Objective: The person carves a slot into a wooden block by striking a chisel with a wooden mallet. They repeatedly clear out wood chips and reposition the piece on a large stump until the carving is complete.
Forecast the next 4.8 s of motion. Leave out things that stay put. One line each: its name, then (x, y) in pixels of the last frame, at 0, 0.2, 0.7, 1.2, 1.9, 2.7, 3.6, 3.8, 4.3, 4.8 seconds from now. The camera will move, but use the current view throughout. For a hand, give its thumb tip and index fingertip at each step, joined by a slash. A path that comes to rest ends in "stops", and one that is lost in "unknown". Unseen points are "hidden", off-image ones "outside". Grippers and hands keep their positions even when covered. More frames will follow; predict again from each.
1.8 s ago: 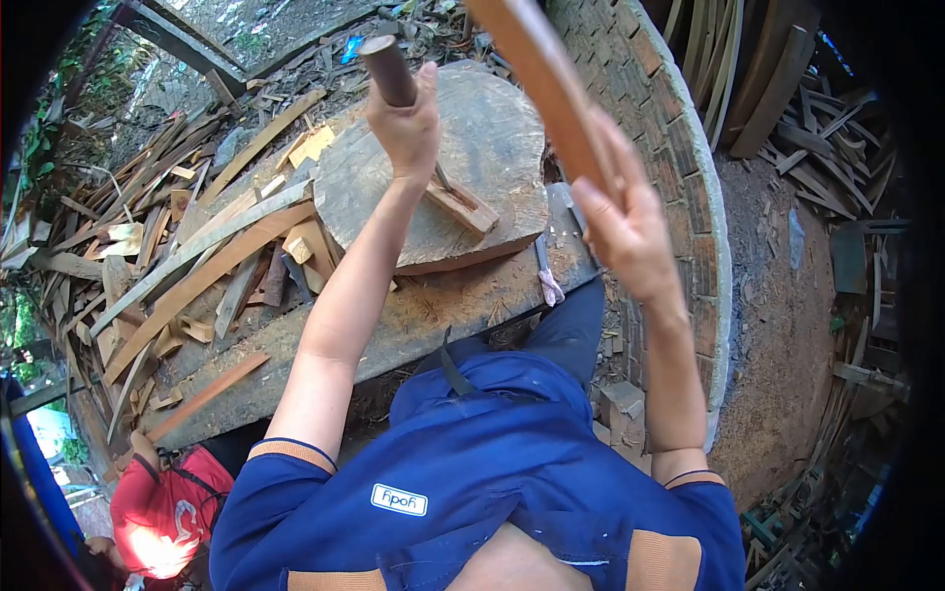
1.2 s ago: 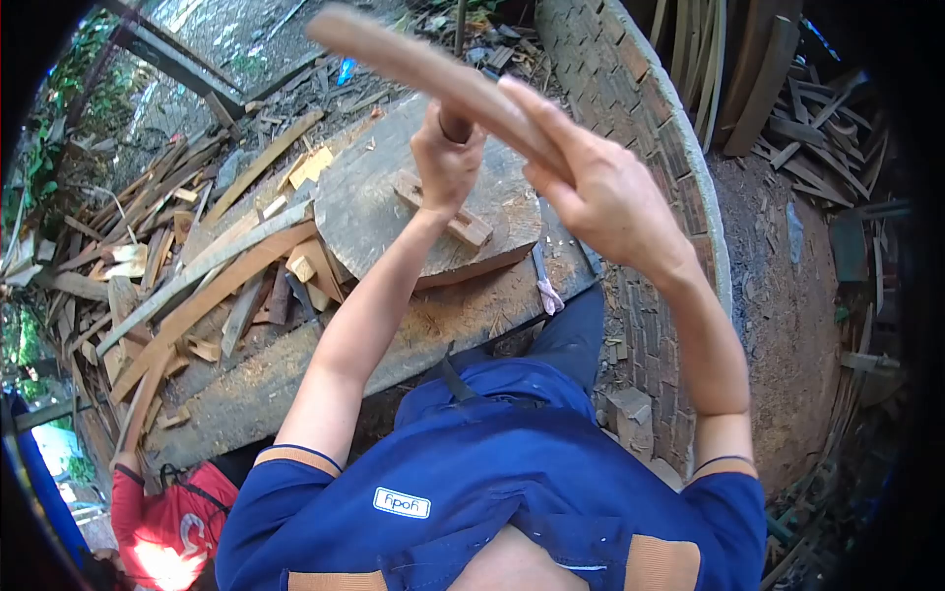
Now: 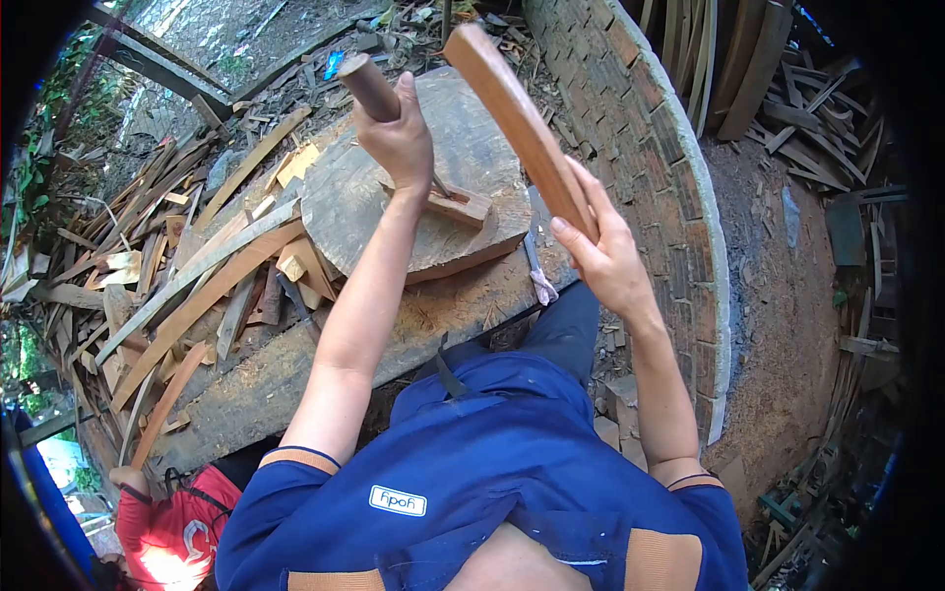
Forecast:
wooden-handled chisel: (390, 118) (419, 123) (447, 125) (331, 145) (449, 111) (332, 155) (433, 114) (432, 118) (334, 164) (388, 114)
long wooden mallet stick: (529, 130) (626, 93) (469, 85) (532, 133) (496, 70) (529, 127) (520, 59) (505, 72) (491, 179) (509, 166)
left hand: (408, 80)/(398, 96) (451, 87)/(428, 98) (479, 100)/(460, 100) (313, 101)/(317, 117) (482, 95)/(455, 95) (304, 111)/(310, 126) (463, 92)/(439, 100) (461, 94)/(438, 95) (302, 124)/(308, 140) (411, 79)/(394, 92)
right hand: (557, 224)/(574, 160) (597, 153)/(634, 62) (538, 194)/(536, 110) (556, 200)/(565, 148) (555, 159)/(552, 80) (551, 220)/(562, 161) (571, 150)/(575, 61) (561, 153)/(585, 54) (513, 242)/(521, 201) (533, 232)/(543, 192)

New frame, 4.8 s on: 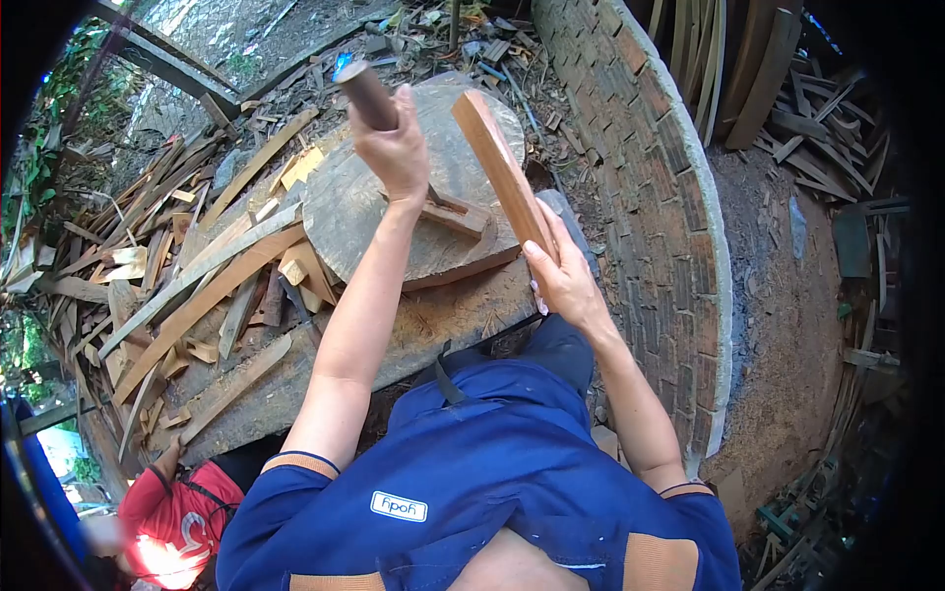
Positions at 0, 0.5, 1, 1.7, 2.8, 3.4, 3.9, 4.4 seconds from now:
wooden-handled chisel: (385, 124) (483, 135) (479, 129) (372, 144) (461, 127) (362, 158) (420, 132) (479, 151)
long wooden mallet stick: (506, 177) (556, 77) (537, 102) (567, 155) (526, 111) (544, 158) (586, 98) (625, 97)
left hand: (408, 89)/(391, 101) (506, 119)/(482, 116) (504, 115)/(481, 108) (368, 91)/(363, 111) (489, 109)/(466, 107) (355, 110)/(351, 128) (455, 108)/(431, 108) (507, 134)/(482, 129)
right hand: (529, 245)/(541, 204) (604, 164)/(608, 87) (572, 190)/(596, 106) (582, 241)/(597, 185) (564, 205)/(576, 121) (561, 241)/(577, 181) (596, 194)/(620, 110) (594, 192)/(613, 100)

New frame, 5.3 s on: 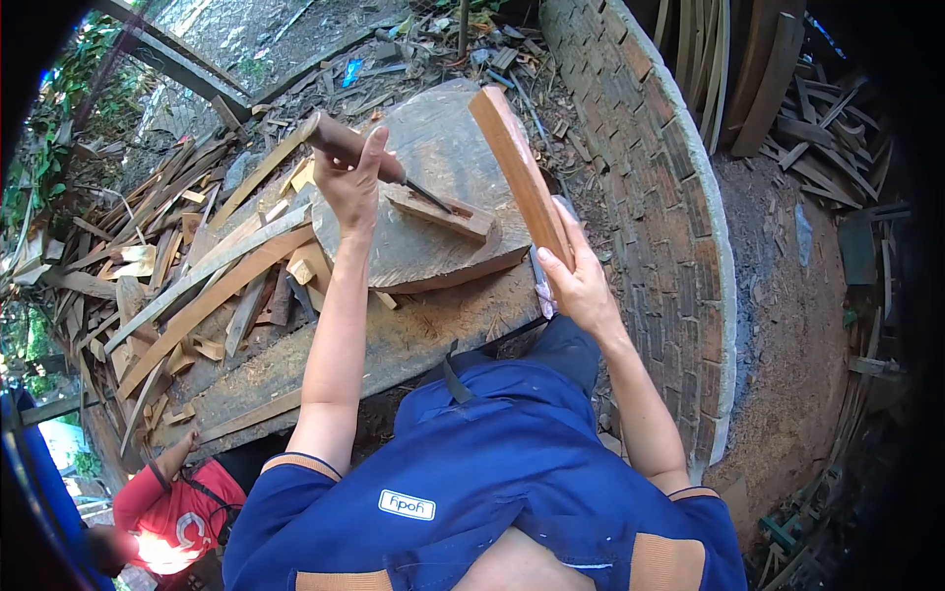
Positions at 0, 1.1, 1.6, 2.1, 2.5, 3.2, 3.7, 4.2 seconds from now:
wooden-handled chisel: (378, 163) (394, 165) (430, 179) (429, 214) (429, 173) (404, 179) (362, 157) (414, 136)
long wooden mallet stick: (524, 180) (529, 180) (437, 135) (395, 162) (497, 139) (505, 197) (515, 196) (529, 168)
left hand: (382, 132)/(360, 130) (418, 127)/(409, 144) (458, 161)/(435, 146) (461, 171)/(444, 174) (455, 143)/(447, 154) (429, 137)/(420, 153) (332, 112)/(344, 129) (443, 97)/(437, 120)
right hand: (541, 250)/(557, 198) (546, 252)/(562, 200) (559, 242)/(525, 150) (530, 275)/(507, 168) (562, 254)/(571, 165) (519, 263)/(534, 215) (529, 260)/(540, 220) (548, 239)/(560, 190)

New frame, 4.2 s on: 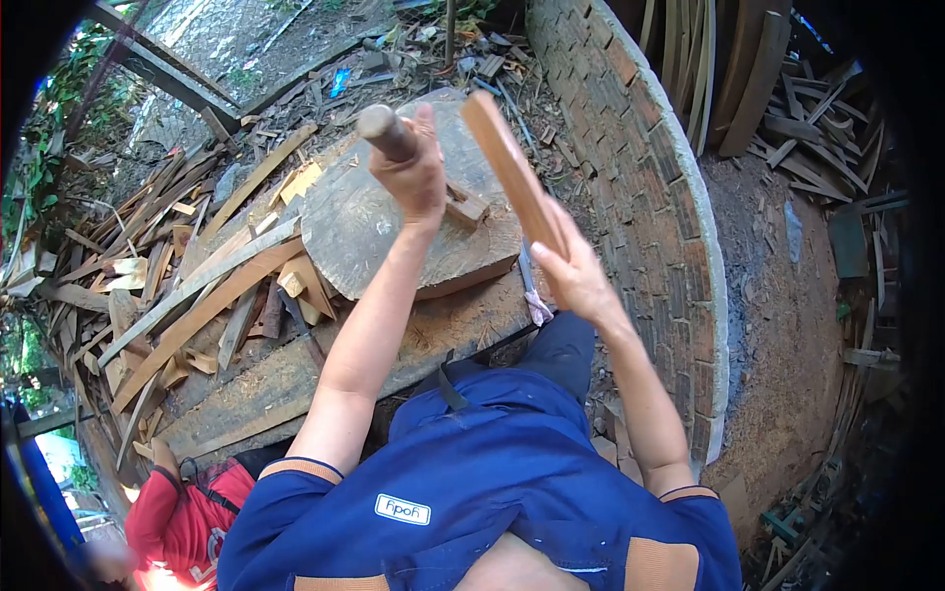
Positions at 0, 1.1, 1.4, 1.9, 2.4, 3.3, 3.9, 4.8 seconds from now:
wooden-handled chisel: (400, 149) (366, 192) (344, 167) (387, 126) (403, 162) (363, 170) (369, 141) (419, 141)
long wooden mallet stick: (515, 177) (485, 200) (485, 200) (482, 200) (396, 134) (477, 196) (486, 208) (465, 66)
left hand: (428, 109)/(422, 132) (320, 159)/(332, 178) (309, 126)/(316, 147) (415, 92)/(404, 108) (441, 137)/(427, 129) (325, 133)/(329, 148) (367, 98)/(363, 119) (448, 126)/(435, 117)
right hand: (535, 247)/(547, 198) (504, 264)/(515, 212) (500, 266)/(512, 223) (500, 267)/(511, 220) (501, 206)/(460, 129) (495, 258)/(506, 208) (499, 254)/(503, 216) (516, 192)/(531, 72)

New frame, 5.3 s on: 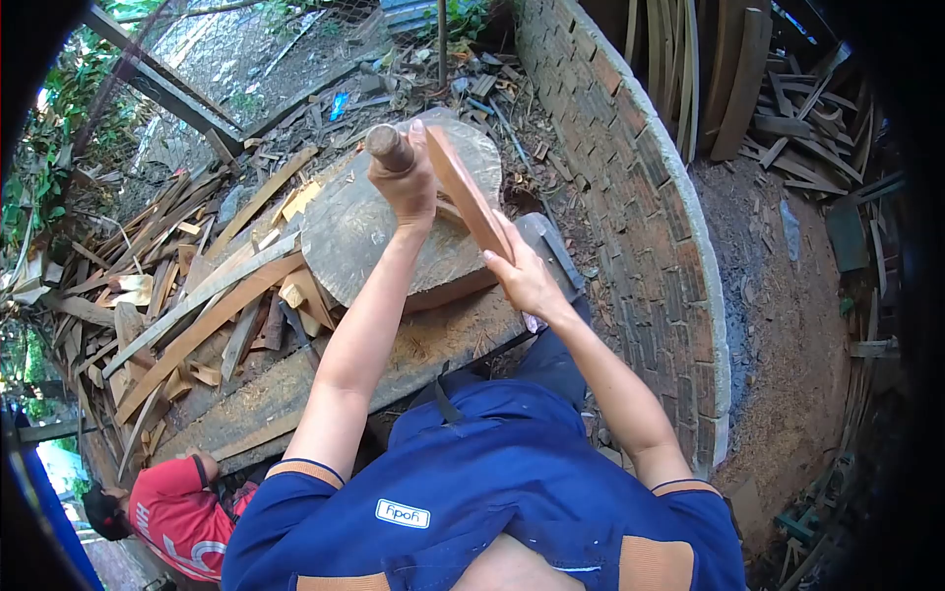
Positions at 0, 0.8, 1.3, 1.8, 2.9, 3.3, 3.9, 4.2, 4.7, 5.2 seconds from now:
wooden-handled chisel: (399, 160) (353, 163) (392, 149) (402, 155) (349, 163) (368, 138) (380, 151) (385, 154) (349, 181) (343, 159)
long wooden mallet stick: (468, 195) (470, 206) (477, 184) (426, 91) (465, 198) (468, 198) (381, 99) (374, 106) (471, 187) (466, 188)
left hand: (418, 126)/(420, 146) (328, 122)/(334, 142) (408, 117)/(404, 132) (435, 136)/(420, 132) (325, 124)/(326, 141) (387, 106)/(383, 118) (406, 125)/(396, 125) (418, 136)/(406, 131) (309, 149)/(322, 170) (334, 121)/(337, 140)
right hand: (486, 253)/(498, 207) (490, 261)/(499, 218) (497, 235)/(508, 195) (482, 200)/(494, 97) (485, 253)/(498, 211) (489, 247)/(496, 209) (458, 171)/(434, 89) (451, 193)/(439, 106) (486, 239)/(499, 197) (489, 242)/(501, 198)

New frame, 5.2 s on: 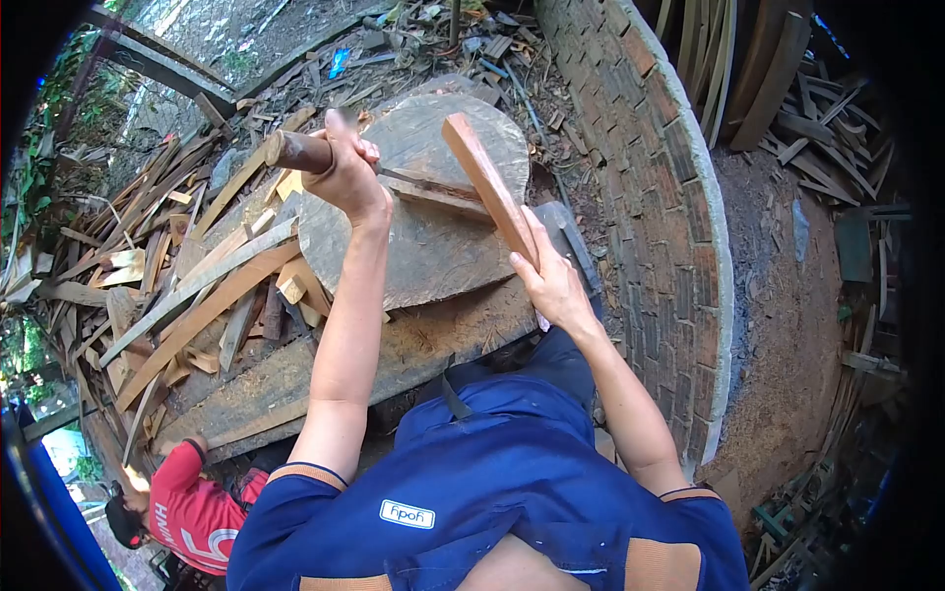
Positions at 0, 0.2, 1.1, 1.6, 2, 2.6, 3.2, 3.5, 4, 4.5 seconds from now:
wooden-handled chisel: (347, 161) (347, 157) (384, 160) (356, 164) (340, 152) (340, 154) (348, 147) (364, 135) (420, 151) (362, 143)
long wooden mallet stick: (492, 192) (491, 191) (435, 90) (455, 129) (496, 188) (498, 186) (499, 186) (497, 186) (559, 103) (424, 127)
left hand: (334, 113)/(339, 137) (342, 109)/(346, 134) (405, 117)/(398, 130) (361, 120)/(360, 140) (337, 98)/(335, 120) (322, 100)/(334, 133) (356, 97)/(361, 128) (385, 91)/(368, 107) (456, 117)/(420, 130) (385, 104)/(363, 111)
right hand: (515, 257)/(531, 206) (516, 258)/(531, 207) (512, 224)/(523, 93) (505, 235)/(516, 148) (526, 254)/(536, 200) (522, 253)/(535, 200) (521, 255)/(536, 202) (520, 254)/(535, 201) (539, 196)/(597, 64) (497, 222)/(496, 123)

